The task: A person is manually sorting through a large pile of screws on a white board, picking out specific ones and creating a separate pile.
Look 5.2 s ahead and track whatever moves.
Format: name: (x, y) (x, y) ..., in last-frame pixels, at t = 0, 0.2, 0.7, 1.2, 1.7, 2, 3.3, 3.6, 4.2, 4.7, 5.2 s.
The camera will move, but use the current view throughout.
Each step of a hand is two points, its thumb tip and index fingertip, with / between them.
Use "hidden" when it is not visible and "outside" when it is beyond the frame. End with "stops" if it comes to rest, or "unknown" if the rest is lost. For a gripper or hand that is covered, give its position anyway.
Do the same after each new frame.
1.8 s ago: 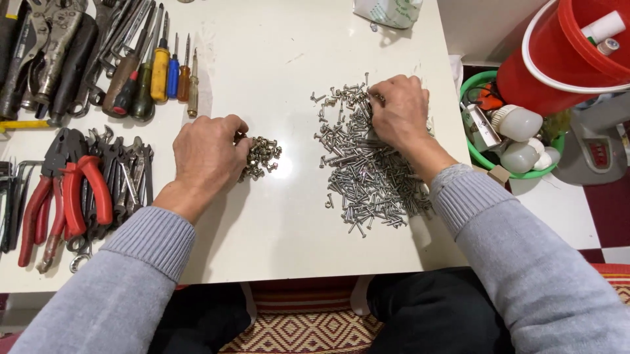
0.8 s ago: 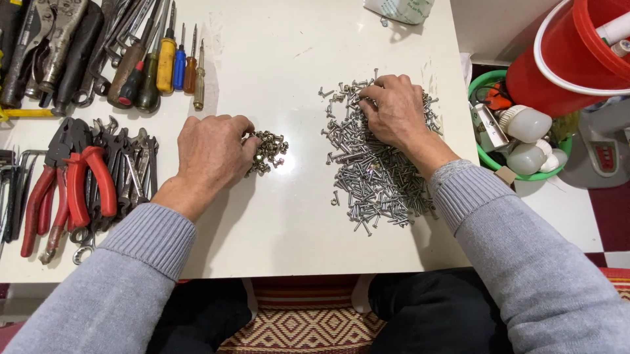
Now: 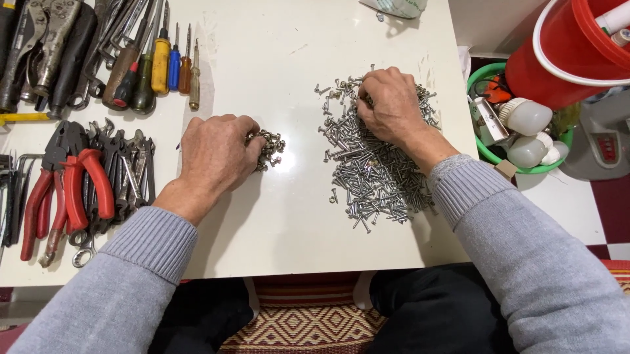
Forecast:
short brass-colored screw: hidden hidden hidden hidden (341, 99) (320, 102) hidden hidden hidden hidden hidden
left hand: (253, 139)/(252, 132) (245, 133)/(250, 128) (240, 133)/(245, 127) (244, 134)/(250, 129) (245, 137)/(249, 130) (254, 124)/(257, 120) (250, 133)/(252, 131) (251, 133)/(253, 131) (250, 134)/(251, 124) (244, 128)/(248, 119) (253, 131)/(247, 123)
right hand: (358, 98)/(360, 98) (339, 104)/(343, 101) (271, 143)/(275, 137) (348, 101)/(340, 91) (345, 101)/(344, 99) (327, 107)/(322, 101) (407, 77)/(404, 73) (402, 87)/(392, 85) (391, 93)/(384, 87) (372, 106)/(366, 98) (350, 91)/(349, 92)

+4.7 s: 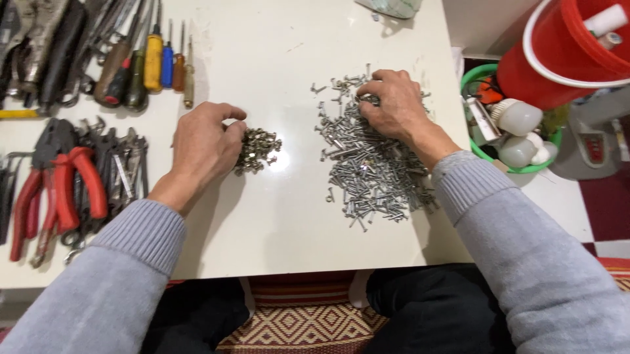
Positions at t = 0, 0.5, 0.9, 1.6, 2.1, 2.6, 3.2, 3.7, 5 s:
left hand: (237, 126)/(240, 117) (245, 129)/(239, 121) (249, 136)/(240, 127) (251, 134)/(244, 126) (246, 134)/(240, 125) (244, 136)/(240, 126) (244, 141)/(240, 130) (244, 126)/(241, 115) (272, 114)/(260, 112)
right hand: (364, 104)/(358, 96) (342, 88)/(342, 90) (280, 126)/(283, 122) (345, 91)/(344, 82) (354, 88)/(350, 86) (330, 89)/(331, 83) (290, 118)/(291, 116) (386, 84)/(386, 78) (381, 82)/(377, 82)

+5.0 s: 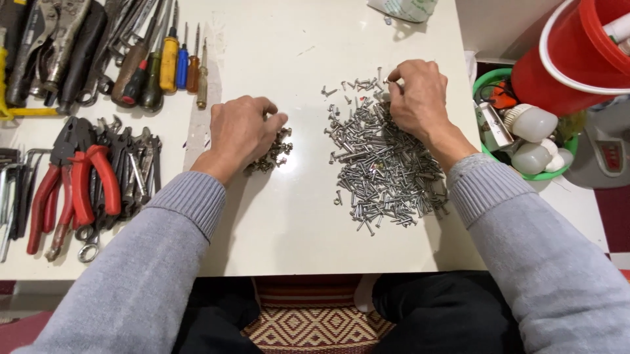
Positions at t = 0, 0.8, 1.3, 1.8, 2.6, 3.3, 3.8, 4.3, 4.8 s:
left hand: (284, 116)/(272, 115) (266, 110)/(262, 110) (302, 129)/(302, 109) (312, 121)/(313, 117) (338, 98)/(336, 96) (336, 109)/(331, 103) (270, 110)/(272, 106) (264, 117)/(267, 115) (255, 98)/(254, 94)
right hand: (392, 87)/(388, 87) (318, 112)/(311, 108) (409, 90)/(405, 86) (405, 95)/(400, 93) (364, 100)/(365, 98) (354, 109)/(352, 98) (448, 104)/(450, 98) (411, 81)/(419, 75) (396, 78)/(398, 70)

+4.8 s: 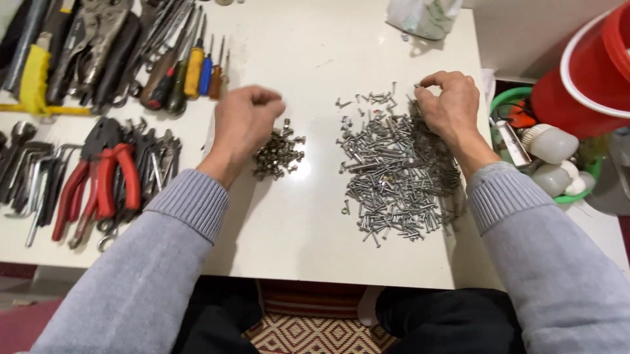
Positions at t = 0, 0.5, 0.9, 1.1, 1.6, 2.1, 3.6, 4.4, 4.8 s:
left hand: (281, 108)/(281, 104) (267, 84)/(271, 79) (304, 101)/(301, 100) (325, 119)/(321, 118) (358, 264)/(359, 243) (343, 252)/(341, 232) stops
right hand: (418, 95)/(420, 87) (306, 138)/(309, 131) (400, 119)/(402, 109) (464, 117)/(464, 110) (454, 124)/(448, 112) (449, 125)/(450, 119) (454, 118)/(455, 109) (440, 122)/(432, 112) (441, 127)/(432, 115)

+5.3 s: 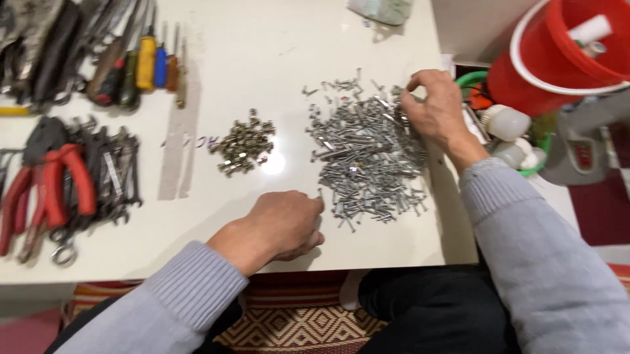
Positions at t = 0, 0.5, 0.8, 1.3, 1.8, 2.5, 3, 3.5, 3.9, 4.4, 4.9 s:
short brass-colored screw: (405, 91) (282, 128) hidden hidden hidden hidden hidden hidden hidden hidden hidden
short brass-colored screw: hidden hidden hidden hidden hidden hidden (403, 89) (382, 85) (280, 123) hidden hidden
left hand: (315, 236)/(307, 221) (320, 237)/(302, 233) (318, 235)/(301, 231) (317, 238)/(308, 226) (317, 238)/(317, 220) (316, 238)/(314, 218) (313, 240)/(312, 219) (320, 243)/(311, 230) (323, 244)/(309, 238) (322, 247)/(310, 236) (322, 242)/(315, 227)
right hand: (402, 95)/(409, 92) (290, 127)/(291, 124) (284, 115)/(281, 108) (417, 103)/(419, 93) (414, 108)/(410, 99) (400, 94)/(404, 90) (402, 90)/(407, 85) (387, 88)/(380, 77) (292, 128)/(279, 117) (357, 98)/(358, 85) (417, 123)/(427, 110)

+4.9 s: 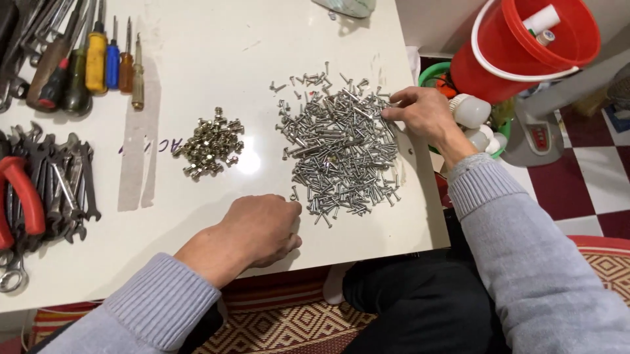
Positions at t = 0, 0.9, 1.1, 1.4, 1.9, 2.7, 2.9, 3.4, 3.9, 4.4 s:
right hand: (381, 115)/(390, 102) (365, 116)/(372, 108) (370, 113)/(374, 111) (362, 115)/(365, 108) (358, 111)/(351, 105) (356, 109)/(343, 101) (357, 109)/(345, 103) (357, 105)/(342, 103) (356, 109)/(345, 104) (357, 112)/(354, 108)

